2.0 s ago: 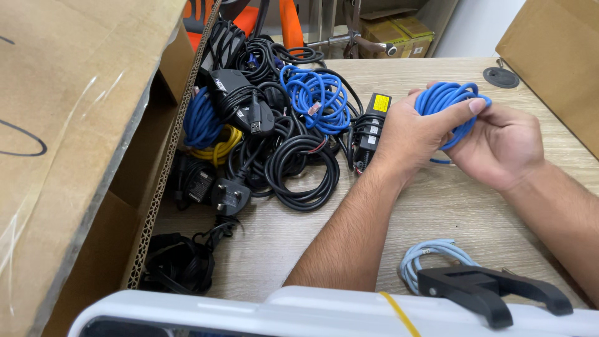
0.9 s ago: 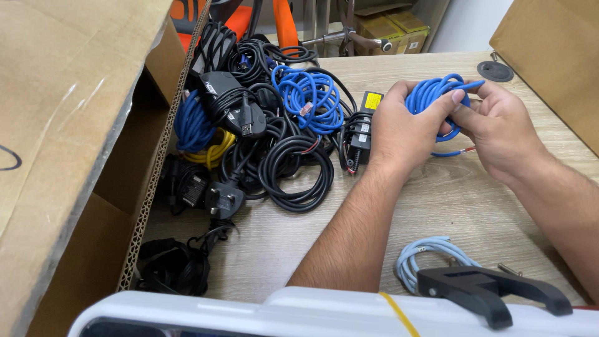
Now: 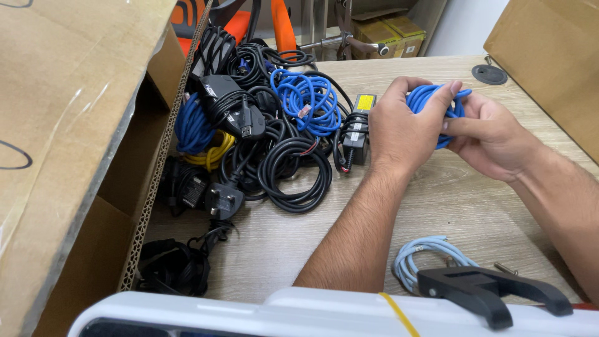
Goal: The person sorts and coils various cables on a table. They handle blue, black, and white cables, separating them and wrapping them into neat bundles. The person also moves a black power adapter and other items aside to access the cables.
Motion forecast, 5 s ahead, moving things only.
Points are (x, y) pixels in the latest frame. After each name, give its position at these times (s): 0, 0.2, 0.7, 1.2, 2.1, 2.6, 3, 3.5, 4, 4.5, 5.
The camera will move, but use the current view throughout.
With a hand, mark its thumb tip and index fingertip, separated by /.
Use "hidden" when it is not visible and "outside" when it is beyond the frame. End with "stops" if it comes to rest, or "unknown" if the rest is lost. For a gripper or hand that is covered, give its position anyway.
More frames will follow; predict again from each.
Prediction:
coiled blue ethernet cable: (436, 112) (435, 109) (430, 111) (416, 102) (433, 128) (436, 123) (439, 123) (443, 112) (448, 111) (451, 112) (448, 136)
left hand: (457, 88)/(427, 90) (459, 91)/(427, 90) (453, 87)/(421, 88) (432, 71)/(408, 76) (444, 94)/(427, 114) (435, 84)/(419, 100) (424, 89)/(429, 96) (443, 100)/(424, 91) (442, 114)/(423, 106) (448, 113)/(430, 104) (455, 128)/(427, 117)
right hand: (441, 123)/(425, 100) (436, 123)/(437, 93) (461, 123)/(444, 107) (476, 102)/(464, 97) (476, 78)/(488, 78) (459, 90)/(452, 82) (458, 100)/(437, 100) (446, 110)/(435, 105) (456, 107)/(452, 99) (458, 102)/(451, 84) (444, 131)/(430, 101)

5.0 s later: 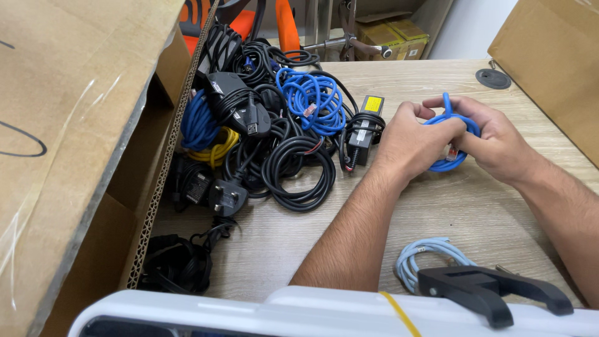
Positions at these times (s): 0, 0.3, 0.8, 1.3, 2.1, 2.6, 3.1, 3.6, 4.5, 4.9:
coiled blue ethernet cable: (450, 139) (443, 141) (444, 135) (441, 127) (435, 122) (446, 126) (451, 110) (450, 118) (443, 123) (444, 120)
left hand: (458, 131)/(430, 119) (471, 126)/(440, 111) (441, 93)/(436, 111) (449, 90)/(426, 117) (448, 95)/(423, 116) (450, 94)/(433, 118) (447, 91)/(443, 83) (446, 96)/(437, 91) (431, 107)/(429, 93) (436, 94)/(431, 86)
right hand: (446, 133)/(433, 104) (445, 135)/(434, 101) (451, 159)/(432, 93) (461, 104)/(463, 102) (482, 93)/(470, 86) (471, 91)/(466, 91) (475, 79)/(470, 79) (462, 84)/(455, 68) (457, 101)/(443, 94) (453, 95)/(451, 95)

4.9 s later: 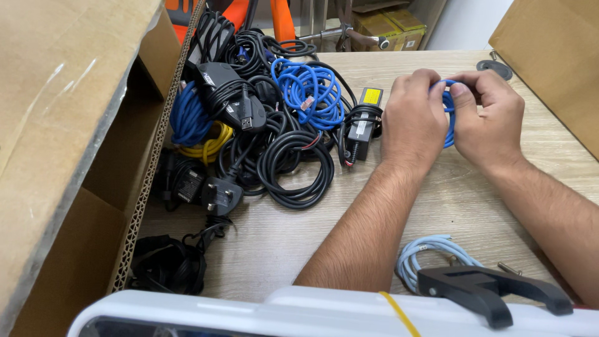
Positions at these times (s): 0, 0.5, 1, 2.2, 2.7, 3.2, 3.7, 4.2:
coiled blue ethernet cable: (446, 113) (446, 121) (450, 124) (440, 114) (422, 111) (419, 106) (421, 105) (443, 117)
left hand: (439, 86)/(433, 78) (441, 95)/(432, 79) (439, 96)/(428, 90) (441, 95)/(421, 98) (445, 97)/(420, 94) (428, 87)/(419, 90) (446, 93)/(418, 82) (451, 90)/(445, 91)
right hand: (456, 87)/(454, 88) (459, 89)/(452, 88) (462, 90)/(451, 88) (446, 108)/(452, 90) (443, 103)/(449, 106) (430, 131)/(424, 138) (438, 125)/(441, 121) (469, 92)/(448, 92)

